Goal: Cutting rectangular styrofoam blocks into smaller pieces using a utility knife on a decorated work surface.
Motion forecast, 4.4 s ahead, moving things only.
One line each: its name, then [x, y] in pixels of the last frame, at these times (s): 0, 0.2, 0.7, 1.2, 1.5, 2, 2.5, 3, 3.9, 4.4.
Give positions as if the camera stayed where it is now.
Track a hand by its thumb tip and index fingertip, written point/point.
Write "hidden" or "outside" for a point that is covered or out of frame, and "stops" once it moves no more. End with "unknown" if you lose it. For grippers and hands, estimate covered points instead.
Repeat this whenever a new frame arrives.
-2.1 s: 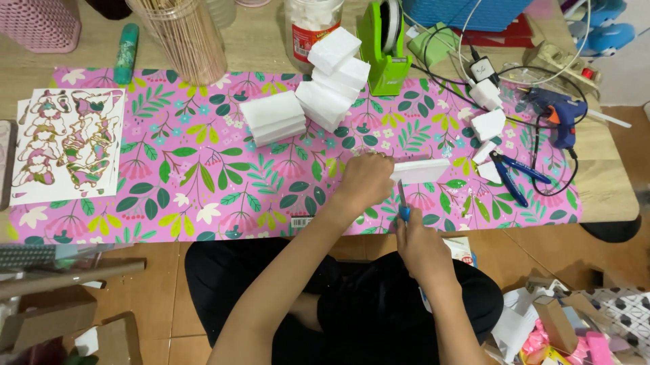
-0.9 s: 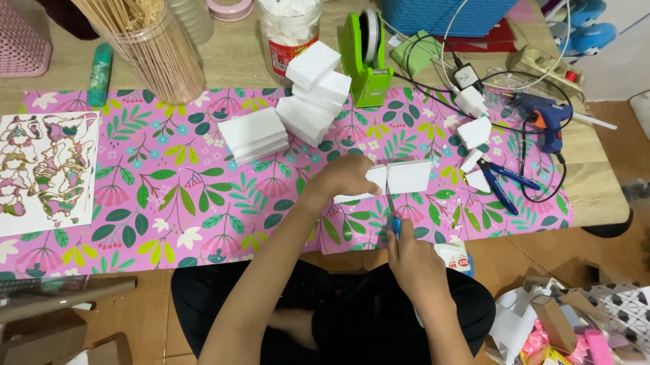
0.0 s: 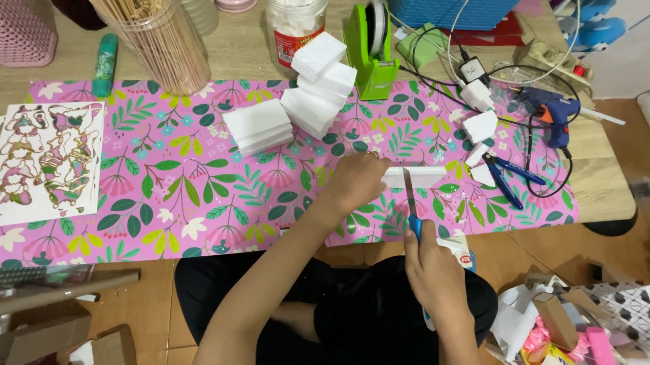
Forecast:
blue utility knife: [415, 226] [418, 227] [415, 232] [410, 224] [405, 220] [402, 219] [403, 221] [401, 214] [417, 215] [419, 215]
white styrofoam slab: [392, 176] [393, 174] [389, 168] [391, 171] [388, 176] [389, 174] [389, 176] [390, 175] [342, 153] [265, 103]
left hand: [378, 182]/[380, 169] [375, 169]/[378, 161] [373, 167]/[379, 145] [382, 175]/[387, 148] [377, 175]/[384, 155] [375, 176]/[379, 171] [378, 178]/[381, 167] [375, 177]/[379, 174] [346, 156]/[340, 139] [263, 98]/[257, 81]
right hand: [409, 235]/[417, 237] [413, 235]/[418, 236] [407, 240]/[414, 240] [402, 233]/[412, 234] [397, 228]/[408, 229] [394, 229]/[406, 229] [397, 230]/[409, 230] [395, 223]/[403, 227] [414, 205]/[406, 212] [414, 216]/[418, 209]

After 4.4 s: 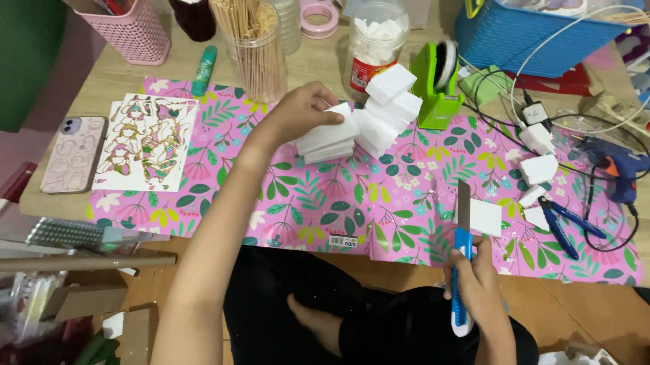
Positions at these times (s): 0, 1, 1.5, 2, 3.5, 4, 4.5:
blue utility knife: [462, 253] [482, 278] [569, 353] outside [524, 294] [530, 299] [532, 298]
white styrofoam slab: [331, 126] [326, 133] [310, 139] stops
small white styrofoam piece: [482, 216] [482, 216] [492, 228] [489, 198] [315, 123] stops
left hand: [338, 121]/[334, 107] [342, 109]/[329, 92] [466, 240]/[476, 223] [470, 215]/[485, 183] [313, 166]/[285, 105] [313, 157]/[299, 119] [308, 161]/[298, 124]
right hand: [457, 254]/[462, 247] [480, 275]/[463, 270] [570, 345]/[551, 336] [577, 356]/[556, 350] [517, 298]/[507, 292] [522, 302]/[512, 295] [523, 301]/[514, 295]

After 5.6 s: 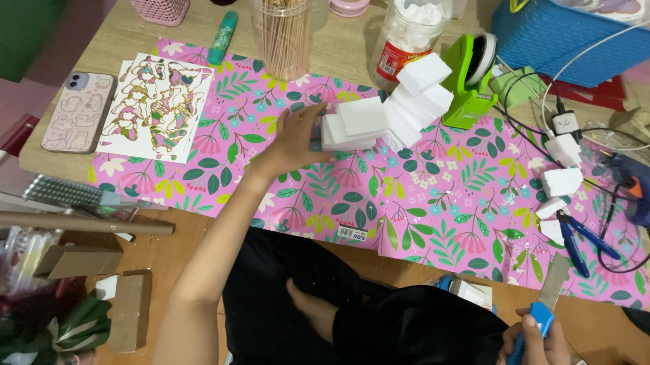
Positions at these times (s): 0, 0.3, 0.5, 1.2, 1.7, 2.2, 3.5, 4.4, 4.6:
blue utility knife: [540, 317] [531, 313] [537, 314] [538, 316] [539, 318] [537, 318] [543, 337] [539, 324] [537, 324]
small white styrofoam piece: [363, 116] [363, 116] [363, 116] [363, 116] [363, 116] [378, 121] hidden hidden hidden
thick white styrofoam block: [424, 73] [424, 73] [424, 73] [424, 73] [424, 73] [424, 73] [432, 71] [382, 112] [382, 112]
left hand: [330, 161]/[324, 104] [336, 166]/[321, 98] [357, 162]/[342, 92] [342, 144]/[338, 86] [353, 153]/[344, 89] [383, 145]/[380, 94] [406, 91]/[403, 23] [357, 139]/[341, 66] [365, 129]/[356, 67]
right hand: [531, 318]/[521, 311] [522, 317]/[513, 308] [526, 317]/[519, 309] [528, 317]/[519, 310] [527, 320]/[520, 314] [525, 320]/[517, 312] [528, 336]/[519, 328] [525, 323]/[517, 318] [524, 324]/[519, 315]

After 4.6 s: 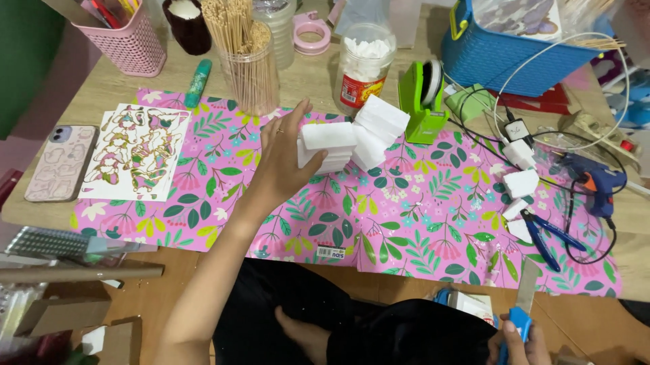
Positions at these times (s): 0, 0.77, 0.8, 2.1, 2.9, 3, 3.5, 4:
blue utility knife: [518, 321] [433, 220] [432, 221] [461, 242] stops
left hand: [324, 156]/[306, 103] [256, 243]/[240, 214] [256, 243]/[241, 214] outside outside outside outside outside
right hand: [510, 325]/[505, 317] [429, 232]/[441, 215] [427, 234]/[441, 216] outside outside outside outside outside

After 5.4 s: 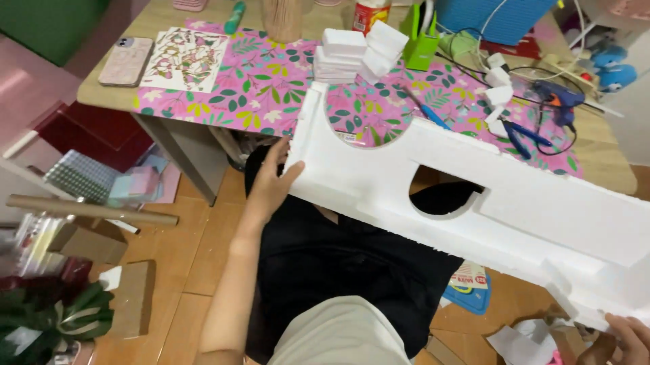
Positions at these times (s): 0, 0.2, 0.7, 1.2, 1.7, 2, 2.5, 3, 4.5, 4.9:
blue utility knife: [435, 118] [435, 118] [435, 118] [431, 75] [434, 69] [545, 65] [543, 204] [502, 229] [374, 209] [363, 202]
large styrofoam packing panel with cutouts: [477, 213] [475, 205] [449, 196] [448, 207] [441, 209] [431, 200] [422, 187] [414, 167] [407, 209] [407, 212]
left hand: [301, 167]/[289, 138] [313, 172]/[302, 143] [304, 184]/[296, 159] [302, 189]/[295, 159] [297, 186]/[293, 159] [278, 188]/[273, 157] [249, 185]/[244, 164] [261, 185]/[251, 163] [262, 178]/[254, 164] [261, 177]/[254, 166]
right hand: [612, 324]/[616, 321] [606, 312]/[606, 307] [555, 269]/[545, 247] [425, 82]/[442, 63] [439, 87]/[446, 66] [539, 88]/[541, 55] [533, 233]/[537, 192] [498, 235]/[484, 222] [375, 217]/[376, 205] [362, 210]/[363, 195]

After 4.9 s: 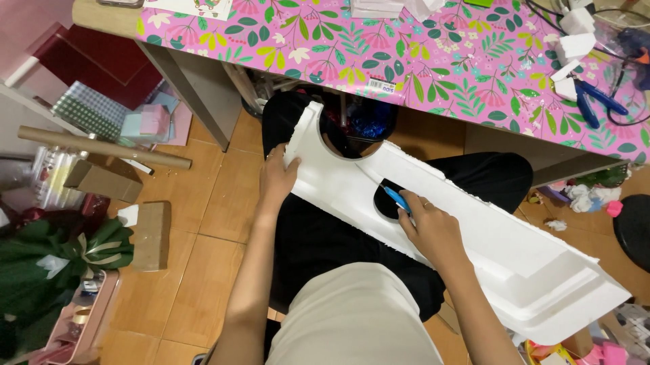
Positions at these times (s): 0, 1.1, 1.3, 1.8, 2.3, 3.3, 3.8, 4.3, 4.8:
blue utility knife: [399, 201] [397, 197] [392, 192] [394, 192] [404, 203] [403, 204] [404, 201] [413, 211] [408, 206]
large styrofoam packing panel with cutouts: [447, 218] [440, 212] [438, 212] [439, 214] [435, 212] [438, 212] [437, 215] stops
left hand: [296, 159]/[289, 147] [298, 148]/[288, 147] [298, 149]/[290, 148] [298, 149]/[291, 147] [298, 148]/[291, 146] [298, 150]/[289, 148] [306, 149]/[293, 135] [314, 157]/[300, 141] [316, 158]/[300, 136]
right hand: [402, 210]/[403, 195] [400, 206]/[403, 191] [397, 201]/[398, 187] [399, 203]/[400, 187] [413, 214]/[412, 199] [408, 215]/[408, 199] [406, 212]/[408, 195] [415, 222]/[420, 207] [408, 216]/[422, 216]

